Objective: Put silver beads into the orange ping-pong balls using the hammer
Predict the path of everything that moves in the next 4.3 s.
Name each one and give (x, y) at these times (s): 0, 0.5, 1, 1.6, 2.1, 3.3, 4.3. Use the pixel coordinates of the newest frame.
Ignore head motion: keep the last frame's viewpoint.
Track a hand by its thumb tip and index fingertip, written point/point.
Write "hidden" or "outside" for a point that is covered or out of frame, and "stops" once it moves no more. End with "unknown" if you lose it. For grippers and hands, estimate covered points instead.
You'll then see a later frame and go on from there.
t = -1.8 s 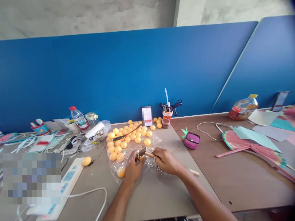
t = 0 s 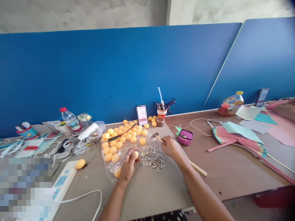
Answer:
right hand: (164, 142)/(162, 143) (164, 144)/(163, 144) (153, 163)/(152, 166) (150, 157)/(152, 156) (146, 156)/(145, 154) (144, 157)/(144, 158) (144, 157)/(145, 157)

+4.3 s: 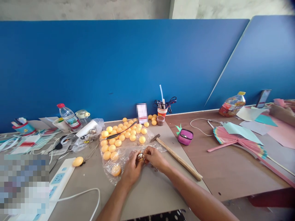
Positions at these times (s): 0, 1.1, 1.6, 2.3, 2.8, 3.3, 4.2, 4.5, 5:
orange ping-pong ball with silver beads: (140, 157) (135, 152) (136, 152) (133, 151) (134, 151) (138, 155) (140, 156) stops
left hand: (142, 159)/(141, 151) (136, 153)/(135, 147) (138, 153)/(135, 147) (135, 152)/(131, 146) (135, 152)/(132, 147) (140, 155)/(138, 150) (141, 159)/(141, 152) stops
right hand: (144, 156)/(145, 156) (149, 163)/(144, 163) (146, 161)/(145, 163) (149, 163)/(149, 165) (148, 161)/(147, 164) (144, 157)/(145, 158) stops

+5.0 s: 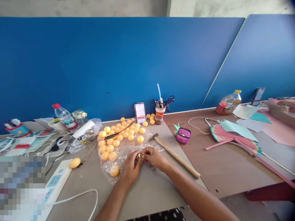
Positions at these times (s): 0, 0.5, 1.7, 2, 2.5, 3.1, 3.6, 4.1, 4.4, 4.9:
orange ping-pong ball with silver beads: (139, 157) (139, 157) (133, 152) (133, 152) (135, 151) (137, 153) (139, 155) (139, 155) stops
left hand: (139, 159)/(140, 152) (139, 159)/(141, 153) (131, 151)/(131, 147) (132, 151)/(132, 147) (136, 152)/(132, 148) (138, 155)/(136, 148) (140, 158)/(139, 150) (139, 159)/(140, 151) (139, 160)/(140, 152) (139, 160)/(142, 154)
right hand: (143, 158)/(143, 157) (143, 157)/(144, 156) (150, 161)/(148, 166) (146, 160)/(145, 165) (146, 156)/(145, 160) (146, 155)/(145, 154) (143, 155)/(142, 155) (144, 156)/(143, 156) stops

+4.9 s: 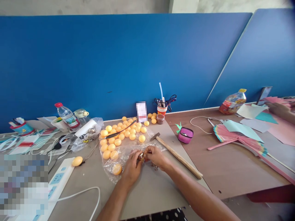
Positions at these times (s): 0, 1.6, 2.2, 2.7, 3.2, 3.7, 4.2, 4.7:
wooden-handled hammer: (176, 155) (162, 156) (160, 157) (163, 150) (176, 150) (175, 151) (176, 154) (176, 154)
orange ping-pong ball with silver beads: (141, 157) (134, 151) (135, 152) (134, 150) (134, 151) (134, 151) stops
left hand: (141, 160)/(144, 153) (138, 152)/(135, 146) (137, 152)/(135, 146) (135, 151)/(133, 145) (131, 149)/(131, 147) stops
right hand: (145, 156)/(146, 156) (151, 151)/(155, 157) (150, 151)/(154, 157) (154, 144)/(153, 148) (163, 140)/(163, 141) (164, 142)/(164, 142) (156, 149)/(152, 149) (147, 160)/(147, 162)

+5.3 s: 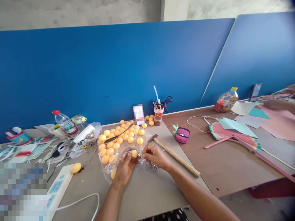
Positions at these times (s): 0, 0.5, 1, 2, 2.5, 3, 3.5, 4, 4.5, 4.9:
wooden-handled hammer: (173, 154) (173, 154) (173, 154) (173, 154) (173, 154) (170, 150) (156, 160) (155, 160) (176, 152) (176, 152)
orange ping-pong ball with silver beads: (134, 153) (136, 154) (137, 155) (138, 155) (137, 154) (132, 159) (130, 157) (128, 158) (134, 155) (136, 156)
right hand: (143, 156)/(145, 156) (142, 155)/(142, 155) (141, 156)/(140, 157) (142, 157)/(142, 156) (162, 145)/(161, 143) (160, 142)/(158, 144) (146, 153)/(151, 159) (147, 152)/(149, 158) (164, 139)/(164, 141) (166, 141)/(166, 141)

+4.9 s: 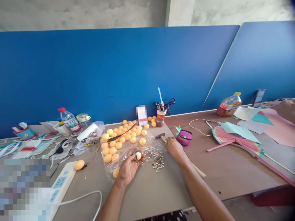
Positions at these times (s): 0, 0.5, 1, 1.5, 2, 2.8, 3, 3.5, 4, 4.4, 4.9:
left hand: (136, 154)/(136, 150) (136, 152)/(137, 148) (137, 153)/(137, 148) (140, 155)/(140, 150) (140, 157)/(141, 149) (141, 158)/(140, 150) (141, 158)/(141, 150) (142, 157)/(141, 150) (142, 157)/(141, 150) (138, 154)/(138, 148) (137, 153)/(138, 150)
right hand: (168, 142)/(168, 142) (160, 150)/(155, 152) (154, 162)/(152, 163) (150, 155)/(150, 154) (147, 153)/(146, 153) (145, 158)/(144, 158) (145, 157)/(144, 158) (144, 157)/(145, 157) (143, 155)/(146, 155) (162, 143)/(161, 140) (170, 144)/(168, 143)

